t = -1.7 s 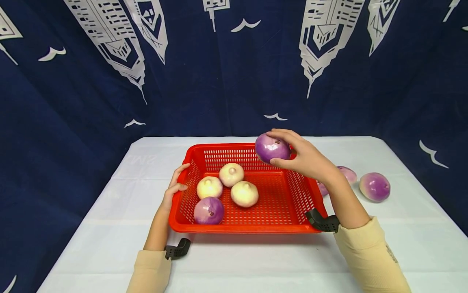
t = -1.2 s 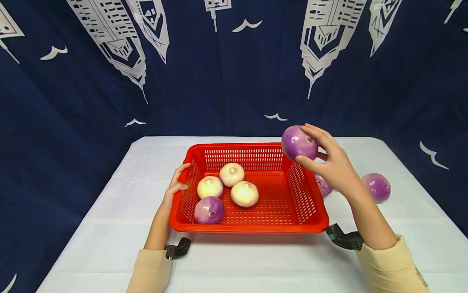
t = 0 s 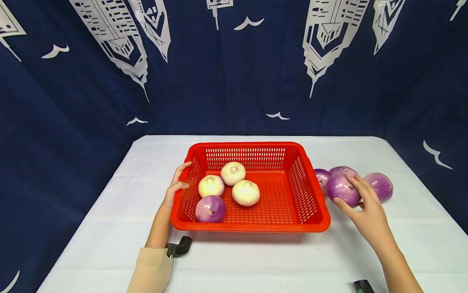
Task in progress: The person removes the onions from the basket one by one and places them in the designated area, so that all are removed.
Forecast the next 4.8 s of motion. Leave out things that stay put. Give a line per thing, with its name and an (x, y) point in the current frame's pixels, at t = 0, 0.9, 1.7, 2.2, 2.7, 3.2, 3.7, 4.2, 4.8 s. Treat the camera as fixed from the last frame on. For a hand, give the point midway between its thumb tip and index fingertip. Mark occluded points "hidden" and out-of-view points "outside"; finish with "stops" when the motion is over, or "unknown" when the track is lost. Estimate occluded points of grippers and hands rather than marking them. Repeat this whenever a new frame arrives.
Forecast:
purple onion: (343, 190) (340, 207) stops
right hand: (346, 186) (340, 201) (342, 199) (350, 192) (341, 187) (326, 181) (316, 172) (297, 158) (272, 147)

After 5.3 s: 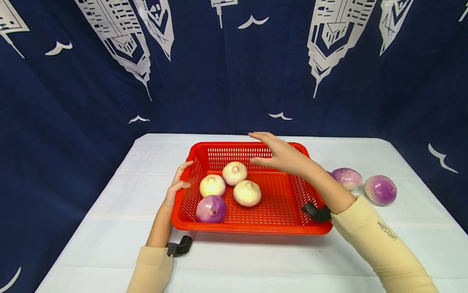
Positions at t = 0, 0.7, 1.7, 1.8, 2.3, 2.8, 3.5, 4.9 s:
white onion with purple base: (247, 194) (247, 194) (247, 194) (247, 195) (249, 193) (250, 183) (261, 169) (322, 166)
right hand: (255, 148) (245, 180) (246, 195) (246, 195) (249, 193) (250, 184) (261, 171) (326, 163)

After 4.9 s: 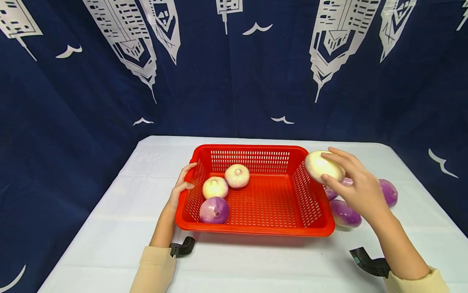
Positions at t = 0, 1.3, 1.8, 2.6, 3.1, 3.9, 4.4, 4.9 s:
white onion with purple base: (325, 168) (368, 200) (370, 206) stops
right hand: (328, 165) (370, 197) (372, 199) (370, 199) (363, 192) (318, 179) (293, 159) (291, 153)

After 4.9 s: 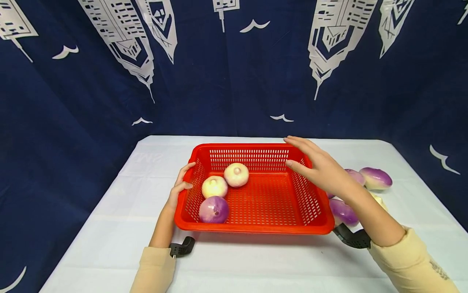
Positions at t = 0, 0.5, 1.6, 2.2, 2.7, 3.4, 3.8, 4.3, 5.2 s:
white onion with purple base: (236, 175) (236, 175) (236, 175) (236, 175) (236, 176) (236, 175) (238, 172) (242, 160) (268, 154)
right hand: (290, 152) (274, 141) (238, 160) (236, 170) (235, 175) (237, 177) (239, 174) (243, 162) (270, 156)

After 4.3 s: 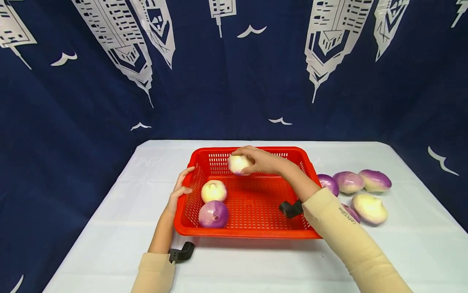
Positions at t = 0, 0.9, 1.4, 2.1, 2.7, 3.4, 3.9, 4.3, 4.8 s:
white onion with purple base: (241, 164) (266, 157) (283, 151) (322, 156) (367, 180) (397, 202) (396, 208) (391, 208) (392, 207)
right hand: (242, 166) (268, 159) (286, 152) (328, 157) (373, 178) (404, 197) (402, 200) (395, 201) (399, 197)

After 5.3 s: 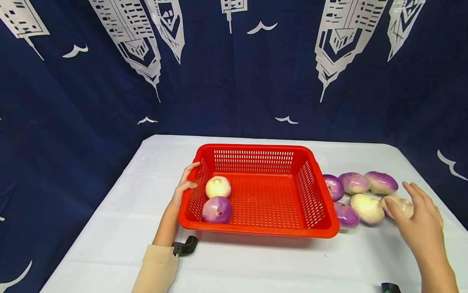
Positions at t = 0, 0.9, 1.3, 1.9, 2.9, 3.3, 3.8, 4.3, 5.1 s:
right hand: (403, 192) (351, 174) (330, 166) (292, 149) (226, 163) (218, 176) (218, 181) (219, 188) (221, 188)

